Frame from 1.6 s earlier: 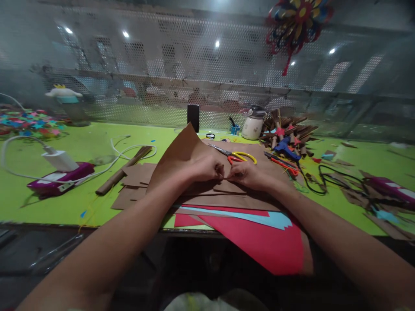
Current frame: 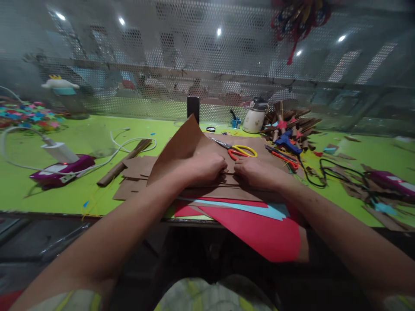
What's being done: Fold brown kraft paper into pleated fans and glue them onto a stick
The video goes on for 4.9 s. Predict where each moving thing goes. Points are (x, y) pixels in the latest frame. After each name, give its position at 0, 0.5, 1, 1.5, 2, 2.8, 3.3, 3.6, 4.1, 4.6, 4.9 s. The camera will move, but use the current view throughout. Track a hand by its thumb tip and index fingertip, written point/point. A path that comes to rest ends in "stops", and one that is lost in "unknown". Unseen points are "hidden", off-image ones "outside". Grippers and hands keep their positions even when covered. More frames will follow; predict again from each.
small brown kraft paper piece: (230, 179) (233, 176) (228, 170) (228, 172) (231, 170) (234, 173) (235, 170) (229, 166) (228, 172) (227, 175) (227, 177)
left hand: (223, 173)/(220, 176) (222, 174)/(220, 175) (226, 160)/(218, 168) (229, 164)/(219, 169) (232, 162)/(223, 169) (227, 168)/(221, 169) (228, 164)/(225, 167) (231, 169)/(231, 170) (228, 169)/(221, 171) (220, 171)/(221, 173) (222, 171)/(220, 173)
right hand: (237, 175)/(239, 178) (241, 165)/(238, 166) (236, 164)/(231, 168) (235, 166)/(230, 163) (236, 162)/(236, 166) (241, 159)/(244, 169) (247, 157)/(235, 153) (240, 165)/(236, 166) (228, 171)/(230, 174) (233, 172)/(230, 175) (234, 171)/(231, 176)

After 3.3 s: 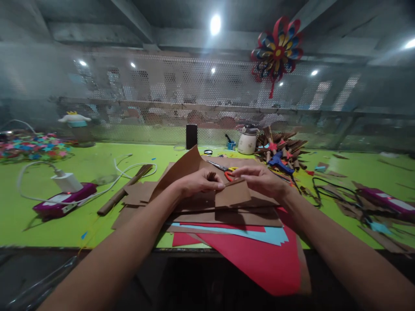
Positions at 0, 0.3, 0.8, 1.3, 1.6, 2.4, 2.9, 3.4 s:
small brown kraft paper piece: (232, 194) (226, 190) (227, 196) (226, 198) (226, 200) (227, 199) (224, 198) (227, 196)
left hand: (226, 188)/(223, 190) (228, 193)/(229, 193) (226, 193)/(220, 195) (219, 195)/(220, 197) (221, 194)/(219, 197) (218, 195)/(216, 196) (226, 191)/(219, 192) (229, 192)/(223, 192)
right hand: (242, 181)/(231, 177) (236, 190)/(233, 190) (226, 194)/(229, 198) (231, 195)/(229, 198) (232, 194)/(230, 200) (237, 198)/(239, 199) (237, 187)/(237, 192) (230, 190)/(230, 193)

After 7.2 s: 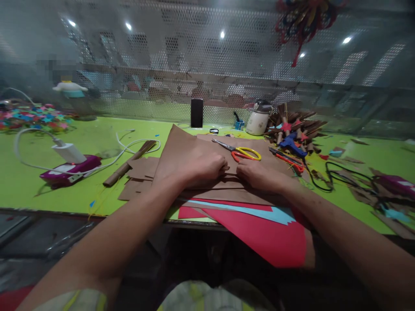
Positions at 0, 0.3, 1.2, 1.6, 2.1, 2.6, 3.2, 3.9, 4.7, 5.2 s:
small brown kraft paper piece: (231, 177) (232, 177) (229, 173) (230, 175) (234, 170) (235, 162) (237, 166) (229, 175) stops
right hand: (241, 174)/(241, 179) (243, 176)/(244, 179) (244, 164)/(243, 168) (238, 168)/(234, 169) (240, 163)/(248, 172) (250, 152)/(248, 161) (243, 165)/(239, 169) (234, 172)/(232, 176) (248, 175)/(245, 180) (241, 174)/(240, 178)

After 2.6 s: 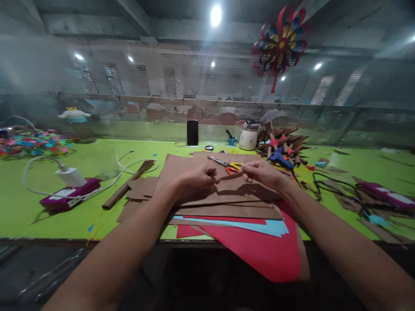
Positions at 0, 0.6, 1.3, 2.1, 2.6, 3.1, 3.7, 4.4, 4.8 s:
small brown kraft paper piece: (230, 179) (232, 183) (226, 191) (229, 192) (227, 190) (223, 187) (222, 185) (226, 188) (226, 187)
right hand: (243, 169)/(242, 177) (237, 182)/(234, 185) (230, 188)/(229, 192) (243, 190)/(242, 196) (236, 190)/(236, 193) (234, 184)/(232, 188) (229, 184)/(228, 184) (231, 188)/(232, 191) (236, 186)/(238, 190)

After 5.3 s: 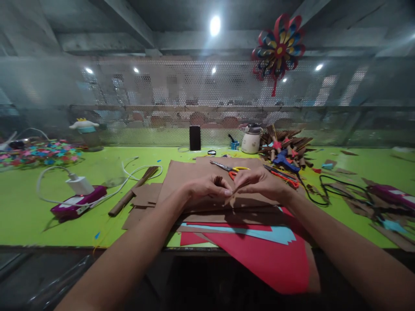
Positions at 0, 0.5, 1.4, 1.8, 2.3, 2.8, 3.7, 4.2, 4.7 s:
small brown kraft paper piece: (231, 196) (228, 190) (231, 197) (231, 196) (230, 195) (229, 190) (232, 188) (234, 179) (237, 179)
left hand: (232, 196)/(231, 197) (229, 184)/(229, 187) (226, 193)/(224, 198) (226, 195)/(222, 198) (220, 196)/(218, 199) unknown
right hand: (243, 193)/(236, 191) (235, 194)/(231, 196) (235, 193)/(236, 199) (240, 194)/(242, 200) (242, 194)/(244, 198) (240, 184)/(238, 189) (236, 187)/(242, 190) (245, 174)/(245, 181) (239, 183)/(235, 186)

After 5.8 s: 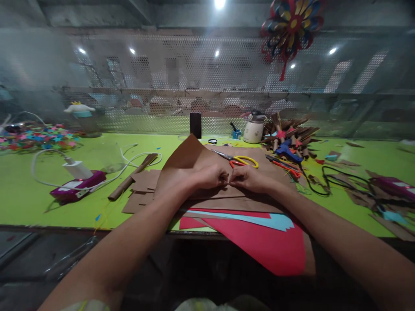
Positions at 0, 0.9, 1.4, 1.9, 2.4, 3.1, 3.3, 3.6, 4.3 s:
small brown kraft paper piece: (229, 185) (231, 185) (230, 181) (230, 178) (230, 177) (227, 177) (230, 177) (231, 175) (238, 168)
left hand: (226, 184)/(224, 185) (222, 183)/(218, 186) (225, 181)/(221, 184) (231, 181)/(223, 180) (232, 181)/(224, 181) (228, 179)/(220, 178) (230, 179)/(221, 179) (229, 179)/(221, 179) (229, 173)/(231, 173)
right hand: (231, 183)/(230, 186) (246, 185)/(242, 189) (242, 181)/(238, 185) (235, 177)/(229, 176) (234, 176)/(240, 182) (235, 173)/(233, 173) (232, 175)/(238, 183) (238, 172)/(242, 181) (239, 173)/(238, 178)

